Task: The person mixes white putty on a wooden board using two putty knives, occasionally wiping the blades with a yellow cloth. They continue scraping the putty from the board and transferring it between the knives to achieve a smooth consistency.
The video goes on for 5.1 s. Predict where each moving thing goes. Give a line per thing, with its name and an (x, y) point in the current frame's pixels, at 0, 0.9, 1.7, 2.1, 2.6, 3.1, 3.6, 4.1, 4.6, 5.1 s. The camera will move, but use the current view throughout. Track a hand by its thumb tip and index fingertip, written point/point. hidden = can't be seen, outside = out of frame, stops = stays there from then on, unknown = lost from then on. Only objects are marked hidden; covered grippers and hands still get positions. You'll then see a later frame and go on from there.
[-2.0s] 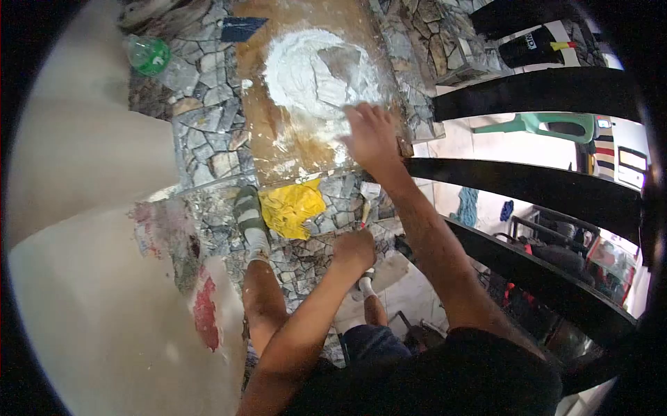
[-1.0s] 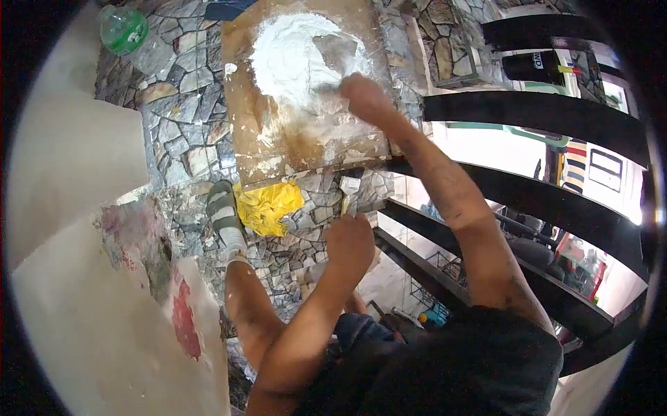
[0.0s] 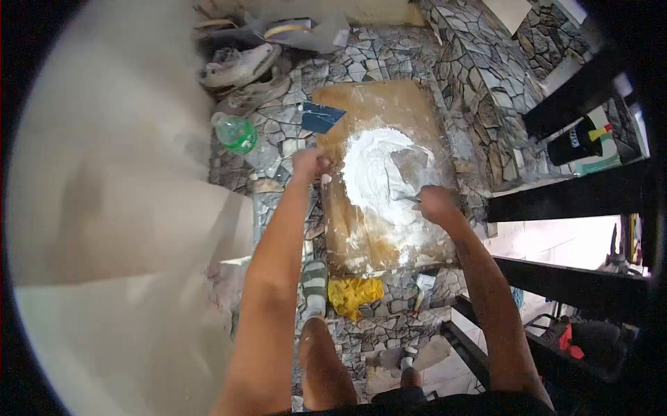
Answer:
blue steel putty knife: (409, 199) (425, 215) (440, 220) (435, 220) (428, 222) (429, 232) (434, 245) (442, 239) (425, 217) (414, 211)
blue steel putty knife: (321, 118) (347, 221) (344, 199) (344, 199) (344, 199) (344, 199) (344, 199) (344, 199) (344, 198) (345, 192)
yellow cloth: (354, 295) (354, 295) (358, 286) (359, 325) (298, 291) (306, 279) (313, 281) stops
left hand: (322, 148)/(323, 151) (328, 225)/(321, 226) (359, 301)/(352, 300) (336, 352)/(330, 345) (289, 309)/(288, 303) (301, 290)/(296, 284) (291, 351)/(282, 342) (245, 340)/(242, 328) (338, 206)/(315, 196) (340, 190)/(337, 189)
right hand: (417, 207)/(423, 203) (429, 206)/(436, 206) (444, 212)/(450, 210) (439, 213)/(451, 218) (436, 210)/(446, 218) (438, 221)/(452, 210) (442, 237)/(447, 239) (448, 233)/(455, 223) (432, 210)/(437, 208) (421, 205)/(425, 204)

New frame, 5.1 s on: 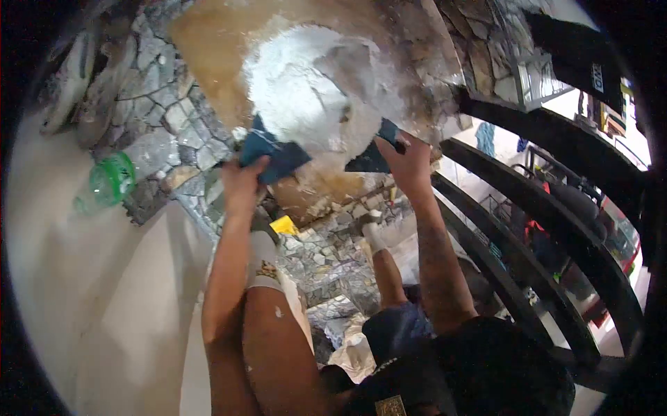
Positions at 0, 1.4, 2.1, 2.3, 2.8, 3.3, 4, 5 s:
blue steel putty knife: (373, 150) (359, 136) (364, 152) (405, 156) (350, 115) (340, 135) (331, 129) (315, 113)
blue steel putty knife: (271, 152) (342, 135) (337, 127) (301, 143) (296, 179) (291, 189) (299, 202) (302, 218)
left hand: (263, 155)/(259, 152) (333, 144)/(325, 135) (324, 140)/(318, 135) (290, 148)/(280, 141) (291, 185)/(288, 172) (281, 198)/(282, 181) (287, 210)/(292, 193) (295, 223)/(300, 205)
right hand: (381, 141)/(386, 133) (369, 142)/(374, 132) (398, 168)/(395, 154) (421, 156)/(425, 154) (361, 120)/(359, 106) (366, 144)/(359, 136) (360, 127)/(339, 125) (346, 109)/(325, 110)

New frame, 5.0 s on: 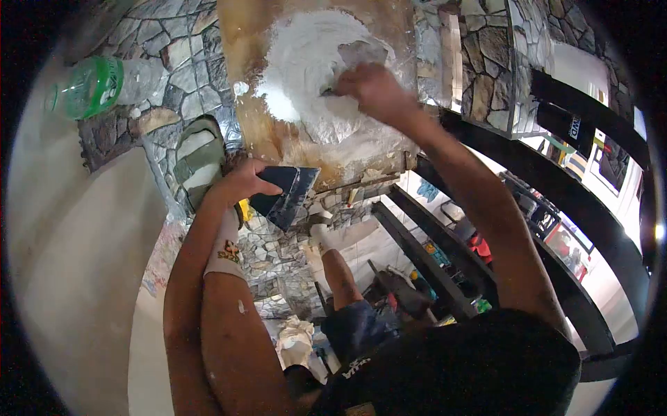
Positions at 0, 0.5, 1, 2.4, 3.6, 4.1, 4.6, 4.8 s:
blue steel putty knife: (330, 90) (337, 80) (335, 88) (341, 77) (346, 89) (370, 135) (381, 136) (377, 137)
blue steel putty knife: (285, 193) (281, 192) (280, 196) (276, 200) (279, 198) (350, 130) (351, 107) (377, 97)
left hand: (280, 195)/(285, 179) (278, 195)/(282, 177) (276, 199)/(279, 177) (273, 201)/(279, 180) (274, 199)/(276, 180) (339, 137)/(332, 110) (346, 107)/(336, 92) (368, 106)/(359, 94)
right hand: (362, 96)/(341, 91) (367, 86)/(347, 79) (369, 92)/(347, 88) (361, 73)/(342, 68) (370, 100)/(352, 87) (374, 134)/(379, 133) (394, 146)/(398, 139) (399, 151)/(402, 147)

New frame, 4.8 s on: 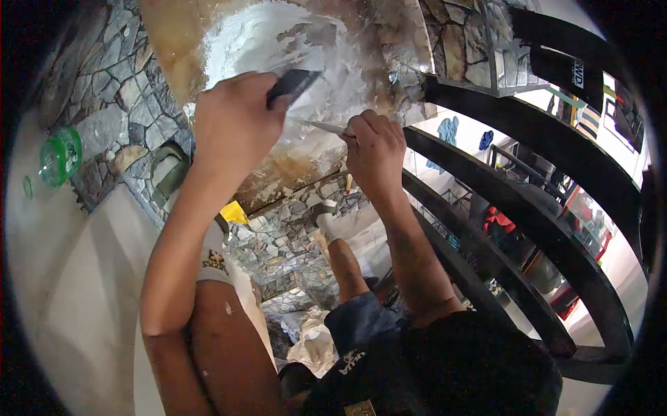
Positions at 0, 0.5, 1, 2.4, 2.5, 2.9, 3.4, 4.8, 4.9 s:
blue steel putty knife: (323, 127) (347, 123) (312, 102) (319, 163) (299, 141) (323, 120) (310, 117) (307, 87) (310, 117)
blue steel putty knife: (294, 86) (266, 86) (226, 101) (229, 125) (228, 124) (254, 117) (276, 95) (266, 118) (263, 120)
left hand: (285, 101)/(273, 90) (262, 78)/(251, 73) (218, 92)/(210, 89) (221, 119)/(219, 111) (221, 119)/(220, 110) (242, 114)/(241, 102) (273, 90)/(265, 85) (252, 106)/(257, 99) (250, 107)/(252, 100)
right hand: (353, 136)/(354, 131) (371, 136)/(375, 124) (321, 104)/(332, 103) (325, 165)/(329, 166) (310, 145)/(315, 146) (334, 121)/(343, 113) (324, 130)/(335, 119) (337, 122)/(327, 103) (343, 149)/(330, 133)

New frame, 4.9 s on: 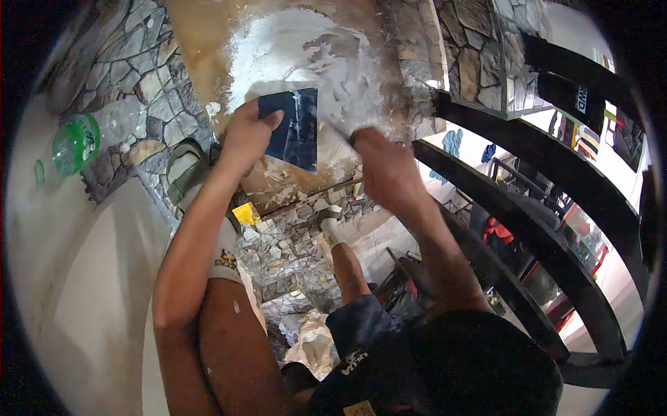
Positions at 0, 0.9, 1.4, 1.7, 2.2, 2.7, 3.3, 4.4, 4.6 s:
blue steel putty knife: (338, 129) (343, 159) (357, 121) (351, 120) (336, 133) (342, 118) (389, 130) (378, 128) (365, 142)
blue steel putty knife: (291, 127) (299, 144) (295, 116) (320, 105) (273, 112) (237, 130) (261, 140) (283, 132) (282, 132)
left hand: (279, 114)/(281, 106) (284, 164)/(294, 151) (279, 131)/(281, 116) (309, 106)/(309, 90) (265, 100)/(254, 104) (221, 119)/(219, 109) (244, 131)/(248, 123) (257, 126)/(268, 115) (262, 128)/(268, 114)
right hand: (367, 161)/(355, 145) (387, 182)/(373, 164) (385, 133)/(378, 128) (377, 141)/(373, 132) (343, 155)/(327, 144) (350, 134)/(335, 126) (391, 132)/(390, 117) (392, 150)/(388, 123) (384, 162)/(376, 137)

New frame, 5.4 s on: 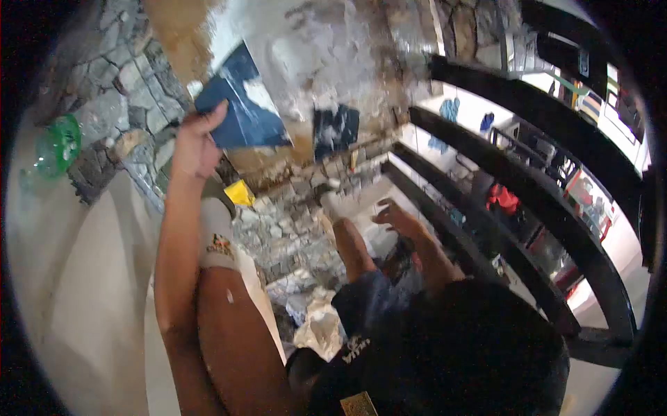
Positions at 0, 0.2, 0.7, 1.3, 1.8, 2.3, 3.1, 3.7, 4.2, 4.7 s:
blue steel putty knife: (335, 128) (335, 128) (335, 128) (335, 128) (335, 128) (335, 128) (335, 118) (322, 127) (325, 82) (279, 95)
blue steel putty knife: (244, 104) (245, 111) (217, 122) (192, 142) (210, 135) (257, 161) (254, 157) (254, 157) (254, 157) hidden
yellow cloth: (239, 193) (239, 193) (239, 193) (256, 201) (265, 207) (298, 196) (331, 208) (341, 225) (368, 217) (351, 184)
left hand: (222, 105)/(226, 89) (222, 109)/(227, 95) (178, 115)/(187, 94) (154, 141)/(158, 118) (177, 134)/(183, 114) (250, 154)/(245, 139) (362, 159)/(363, 151) (366, 132)/(369, 127) (332, 116)/(325, 108) (283, 126)/(282, 111)
right hand: (377, 220)/(379, 205) (391, 248)/(386, 235) (234, 201)/(237, 178) (273, 207)/(273, 197) (290, 223)/(285, 212) (319, 216)/(322, 210) (334, 251)/(333, 245) (334, 271)/(332, 260) (366, 253)/(366, 250) (346, 194)/(346, 175)

